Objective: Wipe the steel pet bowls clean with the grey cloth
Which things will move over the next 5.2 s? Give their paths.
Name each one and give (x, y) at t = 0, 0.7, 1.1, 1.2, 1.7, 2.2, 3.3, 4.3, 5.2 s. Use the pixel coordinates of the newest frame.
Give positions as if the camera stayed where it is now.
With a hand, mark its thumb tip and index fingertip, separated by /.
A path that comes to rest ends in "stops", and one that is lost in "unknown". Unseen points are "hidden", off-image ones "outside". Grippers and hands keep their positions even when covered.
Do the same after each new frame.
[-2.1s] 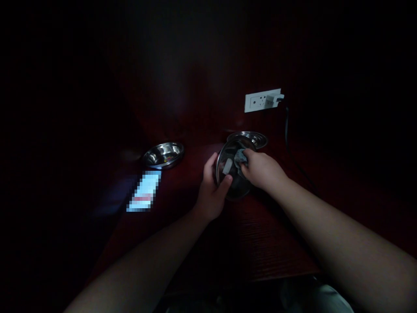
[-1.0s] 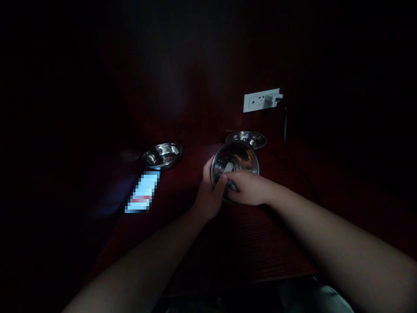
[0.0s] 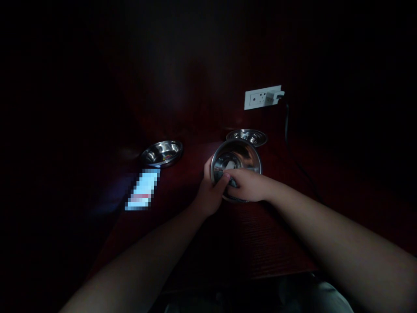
grey cloth: (233, 183) (234, 183) (233, 183) (234, 183) (234, 183) (234, 183) (233, 183) (233, 182) (227, 169)
right hand: (227, 187)/(224, 187) (227, 188)/(225, 187) (227, 188)/(226, 187) (227, 188)/(226, 187) (228, 188)/(225, 187) (228, 187)/(226, 187) (227, 188)/(225, 187) (228, 188)/(227, 186) (225, 180)/(227, 178)

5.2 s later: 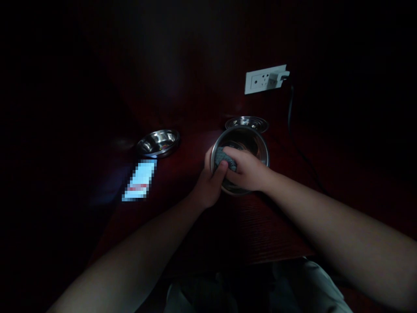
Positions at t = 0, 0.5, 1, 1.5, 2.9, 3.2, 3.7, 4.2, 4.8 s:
steel pet bowl: (240, 160) (240, 163) (234, 160) (226, 155) (236, 160) stops
grey cloth: (225, 158) (231, 146) (244, 133) (243, 149) (231, 174) stops
left hand: (226, 160)/(221, 144) (226, 161)/(223, 147) (223, 158)/(217, 144) (221, 157)/(209, 141) (221, 158)/(217, 143) (221, 158)/(218, 144) (221, 157)/(216, 143) (221, 158)/(216, 142) (222, 159)/(221, 148)
right hand: (223, 169)/(226, 167) (228, 154)/(229, 150) (244, 143)/(243, 134) (242, 156)/(241, 152) (228, 182)/(221, 181) (225, 181)/(219, 179) stops

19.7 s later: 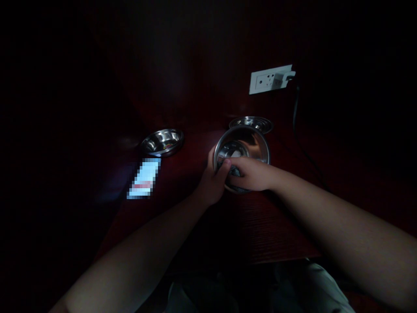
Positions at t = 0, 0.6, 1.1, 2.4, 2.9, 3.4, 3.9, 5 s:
grey cloth: (235, 171) (235, 171) (235, 171) (232, 152) stops
left hand: (228, 158)/(224, 145) (229, 158)/(224, 145) (229, 158)/(224, 145) (228, 157)/(232, 154) (229, 158)/(232, 154) (230, 157)/(233, 155) (230, 158)/(231, 153) (230, 158)/(231, 151)
right hand: (229, 178)/(221, 174) (229, 178)/(221, 174) (229, 178)/(221, 174) (229, 161)/(231, 161) stops

